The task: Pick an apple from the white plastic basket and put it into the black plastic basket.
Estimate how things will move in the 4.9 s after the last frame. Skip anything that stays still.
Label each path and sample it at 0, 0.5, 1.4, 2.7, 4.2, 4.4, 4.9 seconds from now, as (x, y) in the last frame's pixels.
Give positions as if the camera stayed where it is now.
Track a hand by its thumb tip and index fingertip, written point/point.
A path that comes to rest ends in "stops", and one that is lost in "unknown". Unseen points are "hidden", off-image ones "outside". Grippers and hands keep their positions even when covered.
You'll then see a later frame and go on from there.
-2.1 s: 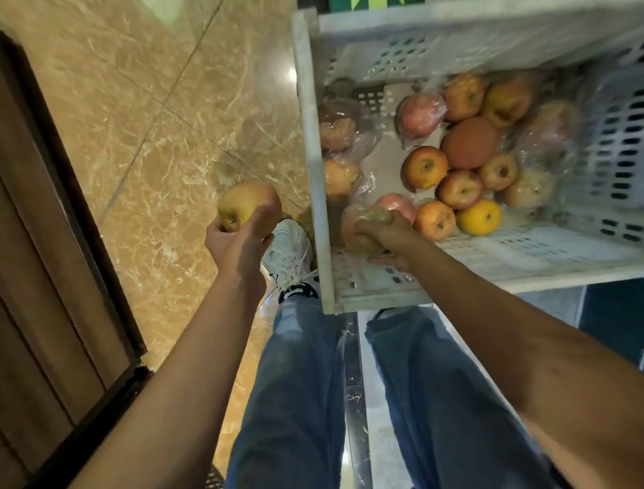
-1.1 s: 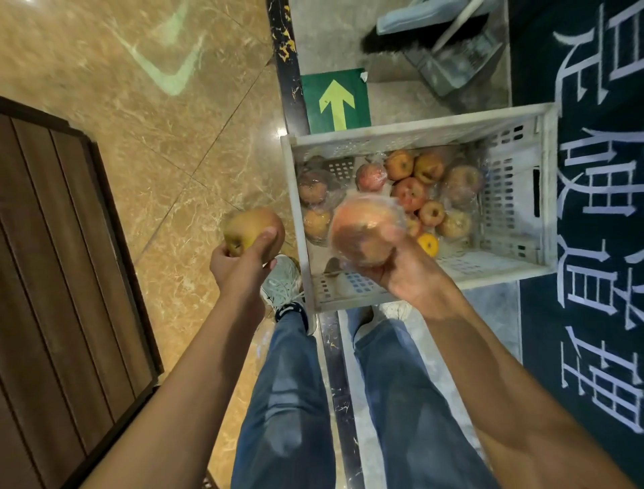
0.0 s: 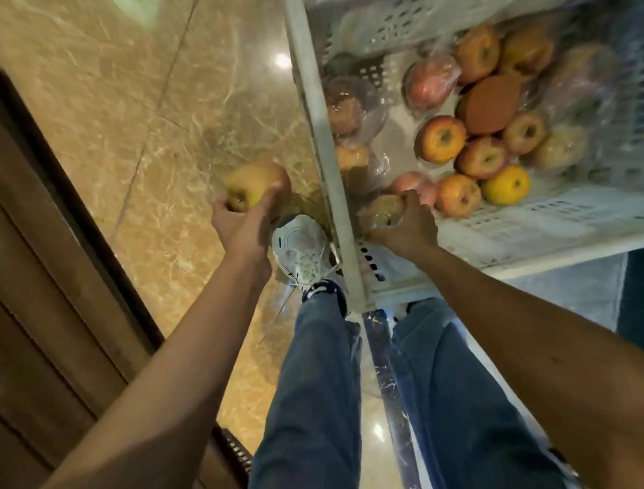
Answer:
yellow apple: (258, 188) (267, 191) (264, 185) (276, 169) (377, 213) (390, 220) (410, 236)
plastic-wrapped yellow-red apple: (381, 214) (360, 210) (388, 226) stops
red-orange apple: (441, 139) (441, 139) (438, 139) (562, 135) outside outside outside
left hand: (277, 185)/(243, 190) (285, 189)/(250, 194) (282, 180)/(251, 190) (327, 158)/(240, 178) (470, 213)/(323, 212) (483, 224)/(334, 219) (508, 243)/(346, 234)
right hand: (357, 229)/(395, 195) (341, 225)/(371, 196) (420, 154)/(445, 130) outside/(592, 96) unknown

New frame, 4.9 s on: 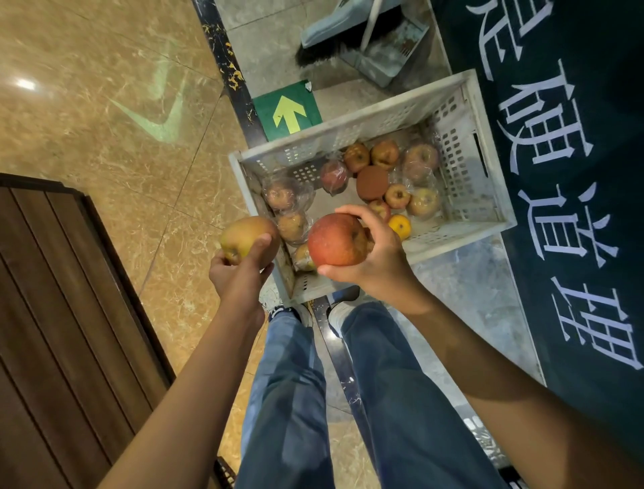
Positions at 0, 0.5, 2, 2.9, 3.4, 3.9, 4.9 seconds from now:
yellow apple: (250, 240) (250, 234) (260, 262) outside outside outside outside
red-orange apple: (337, 242) (347, 235) (465, 290) outside outside outside outside
left hand: (268, 236)/(236, 244) (269, 229)/(237, 238) (284, 286)/(244, 250) outside outside outside outside
right hand: (319, 268)/(334, 210) (335, 267)/(347, 202) (397, 310)/(472, 232) outside outside outside outside

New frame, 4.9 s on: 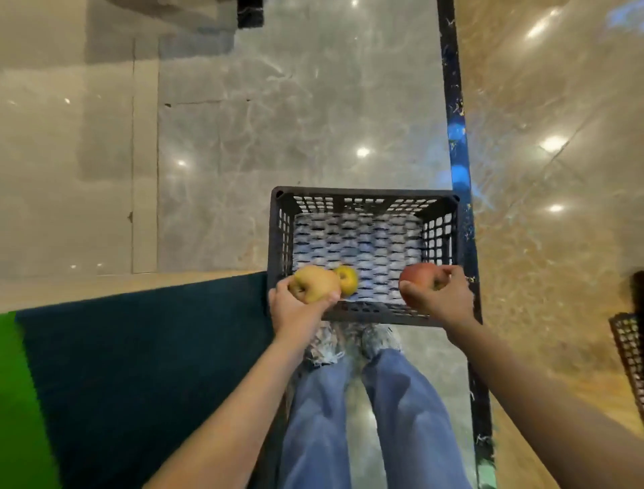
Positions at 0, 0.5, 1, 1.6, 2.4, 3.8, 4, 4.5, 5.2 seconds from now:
yellow apple: (315, 285) (358, 264) (373, 282) (380, 286) (377, 278) outside hidden hidden hidden
red-orange apple: (423, 283) (405, 276) (401, 284) (405, 283) (403, 285) (450, 336) (450, 336) hidden hidden
left hand: (336, 291)/(300, 274) (368, 275)/(353, 251) (374, 294)/(373, 268) (378, 295)/(381, 272) (380, 293)/(377, 273) outside outside outside outside
right hand: (401, 282)/(437, 267) (390, 284)/(413, 266) (389, 293)/(406, 272) (393, 293)/(408, 271) (400, 292)/(413, 275) outside outside outside outside

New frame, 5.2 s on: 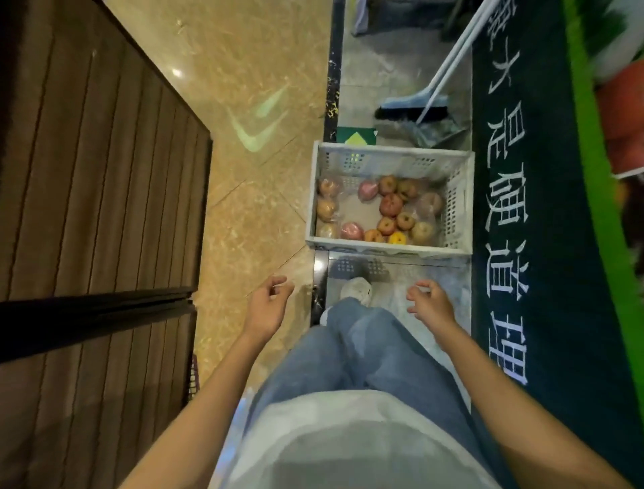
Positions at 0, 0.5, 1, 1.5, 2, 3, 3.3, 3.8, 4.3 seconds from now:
plastic-wrapped red apple: (368, 190) (368, 190) (368, 190) (371, 188) (366, 192) (363, 153) (370, 154) (371, 156) (357, 168)
red apple with a dark blemish: (386, 226) (386, 226) (386, 226) (386, 226) (388, 221) (399, 174) (404, 189) (397, 189) (404, 181)
left hand: (291, 282)/(288, 279) (321, 188)/(320, 186) (357, 193)/(354, 190) (376, 193)/(369, 189) (368, 197)/(365, 191) (365, 135)/(370, 163) (378, 168)/(369, 146) (379, 166)/(368, 148) (365, 154)/(357, 172)
right hand: (409, 286)/(411, 283) (387, 207)/(391, 209) (376, 210)/(383, 215) (373, 222)/(396, 228) (380, 214)/(403, 223) (414, 173)/(383, 169) (420, 186)/(387, 185) (388, 179)/(405, 185) (386, 183)/(422, 172)

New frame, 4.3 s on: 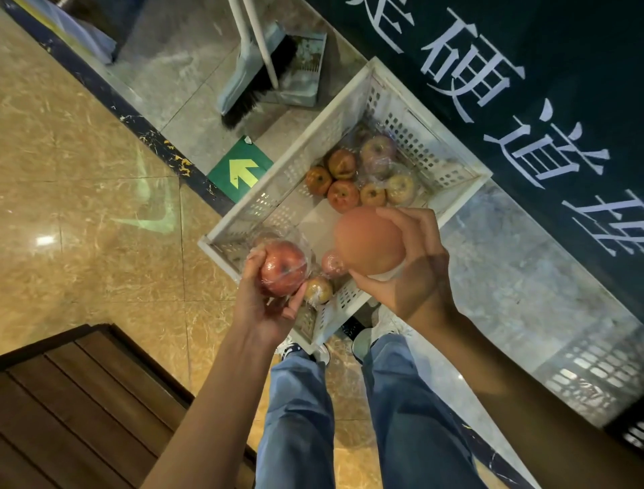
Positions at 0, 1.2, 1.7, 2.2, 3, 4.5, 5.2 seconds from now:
plastic-wrapped red apple: (281, 267) (272, 243) (286, 216) (294, 218) (314, 240) stops
red apple with a dark blemish: (369, 240) (355, 246) (339, 244) (339, 239) (346, 240) (352, 234) (349, 267)
orange-yellow apple: (318, 180) (318, 180) (318, 180) (318, 180) (317, 182) (281, 220) (251, 256)
left hand: (270, 244)/(285, 260) (282, 234)/(280, 240) (302, 221)/(288, 209) (305, 224)/(298, 218) (319, 197)/(318, 181) (255, 209)/(296, 217) (212, 246)/(293, 263)
right hand: (346, 265)/(381, 203) (333, 255)/(368, 233) (324, 247)/(351, 232) (324, 242)/(352, 226) (331, 241)/(362, 226) (341, 233)/(366, 220) (365, 266)/(343, 247)

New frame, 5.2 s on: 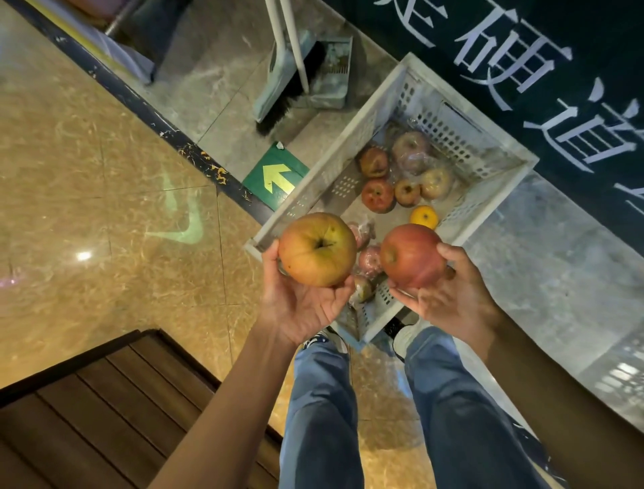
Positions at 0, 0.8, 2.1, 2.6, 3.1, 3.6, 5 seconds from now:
red apple with a dark blemish: (414, 256) (390, 252) (377, 265) (375, 268) (389, 281) (479, 372) outside
orange-yellow apple: (317, 250) (321, 251) hidden (289, 244) (287, 280) (256, 298) outside
left hand: (293, 238)/(361, 253) (323, 288)/(317, 224) unknown
right hand: (440, 252)/(400, 238) (406, 246)/(383, 238) (393, 262)/(370, 247) (385, 264)/(368, 254) (379, 273)/(396, 260) (479, 370)/(508, 357) outside

